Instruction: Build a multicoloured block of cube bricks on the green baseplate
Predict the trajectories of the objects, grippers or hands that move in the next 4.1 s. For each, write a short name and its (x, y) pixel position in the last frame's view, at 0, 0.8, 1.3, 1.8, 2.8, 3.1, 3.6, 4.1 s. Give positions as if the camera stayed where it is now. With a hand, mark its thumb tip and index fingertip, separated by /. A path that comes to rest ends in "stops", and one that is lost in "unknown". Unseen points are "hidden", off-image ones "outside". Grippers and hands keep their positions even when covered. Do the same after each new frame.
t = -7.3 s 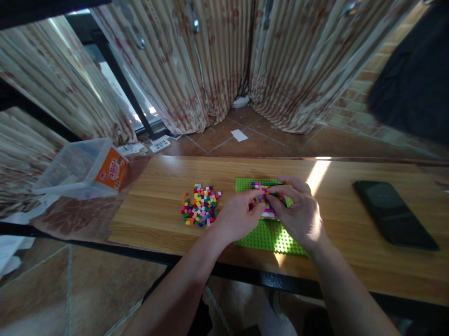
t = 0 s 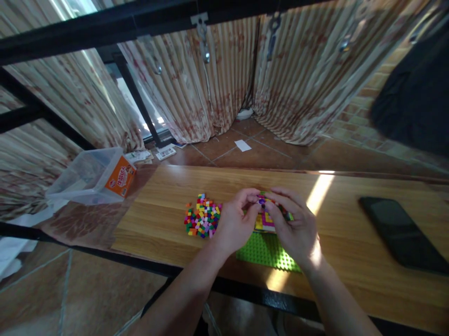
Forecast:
left hand: (259, 206)/(262, 196) (256, 207)/(260, 200) (254, 209)/(263, 210) (256, 211)/(264, 210) (256, 212)/(265, 212) (254, 212)/(262, 210) (249, 207)/(256, 206) (258, 207)/(264, 204)
right hand: (269, 204)/(263, 196) (272, 203)/(266, 202) (265, 207)/(262, 205) (269, 202)/(268, 200) (263, 200)/(265, 197) (264, 200)/(265, 196) (276, 195)/(272, 194) (275, 198)/(272, 195)

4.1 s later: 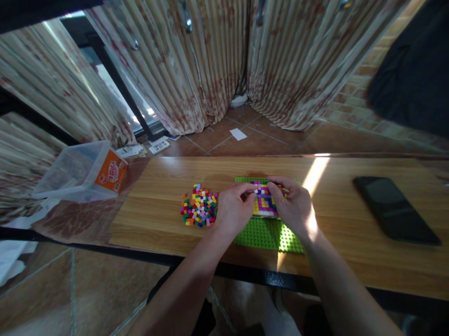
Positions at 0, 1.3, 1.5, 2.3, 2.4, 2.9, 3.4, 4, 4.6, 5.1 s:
yellow cube brick: hidden hidden hidden hidden hidden hidden (200, 182) (250, 189) (260, 184) (268, 180)
left hand: (253, 193)/(259, 190) (253, 194)/(252, 179) (254, 194)/(251, 177) (237, 188)/(237, 174) (215, 182)/(214, 173) (198, 186)/(198, 188) (200, 183)/(201, 179) (244, 193)/(252, 174) (256, 193)/(255, 183) (240, 194)/(246, 186)
right hand: (270, 183)/(267, 180) (261, 188)/(261, 181) (259, 187)/(261, 182) (258, 188)/(261, 183) (259, 188)/(262, 183) (262, 187)/(266, 182) (265, 186)/(266, 181) (257, 190)/(251, 182) (261, 189)/(255, 187) (271, 183)/(266, 181)

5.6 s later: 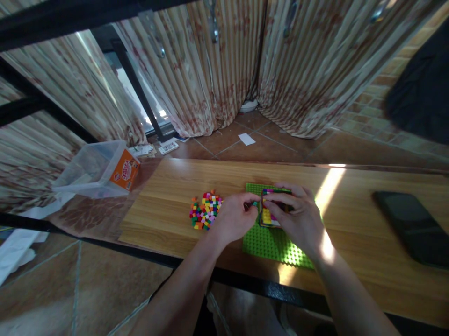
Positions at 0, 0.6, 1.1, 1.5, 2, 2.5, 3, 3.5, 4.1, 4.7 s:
green cube brick: (256, 203) (259, 207) (262, 210) (260, 207) (262, 199) (286, 196) (307, 201) (296, 205) stops
light blue cube brick: hidden hidden hidden hidden hidden (259, 198) (262, 199) (263, 199) (268, 200) (281, 202)
left hand: (254, 207)/(264, 201) (259, 213)/(265, 201) (260, 215)/(269, 207) (259, 210)/(266, 198) (263, 207)/(268, 187) (260, 200)/(265, 194) (262, 200)/(269, 199) (261, 201)/(269, 200) (264, 200)/(273, 201) (277, 203)/(285, 203)
right hand: (267, 200)/(264, 198) (271, 195)/(270, 193) (267, 193)/(269, 192) (266, 193)/(268, 190) (267, 204)/(259, 200) (292, 197)/(286, 194) (306, 206)/(306, 203) (298, 206)/(300, 206) stops

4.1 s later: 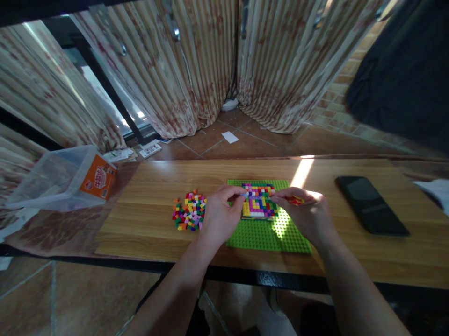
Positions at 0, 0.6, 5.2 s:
light blue cube brick: (246, 195) (257, 196) hidden
left hand: (242, 196)/(249, 195) (253, 197)/(260, 196) (285, 223)/(283, 214)

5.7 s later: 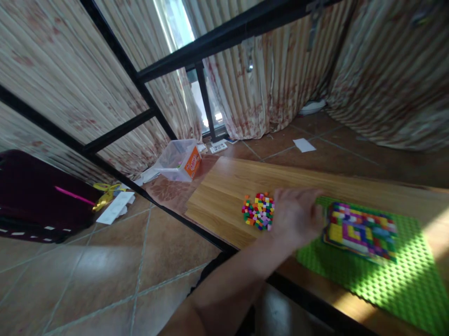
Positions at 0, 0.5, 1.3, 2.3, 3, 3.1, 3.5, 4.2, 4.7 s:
magenta cube brick: hidden hidden (348, 207) (379, 222) (369, 225) (369, 225) hidden hidden hidden
left hand: (317, 206)/(323, 195) (280, 205)/(282, 205) (355, 208)/(352, 211) (341, 211)/(346, 215) (355, 232)/(365, 227) (356, 232)/(366, 227) (357, 233)/(368, 227) (362, 237)/(370, 229) (272, 202)/(280, 203)

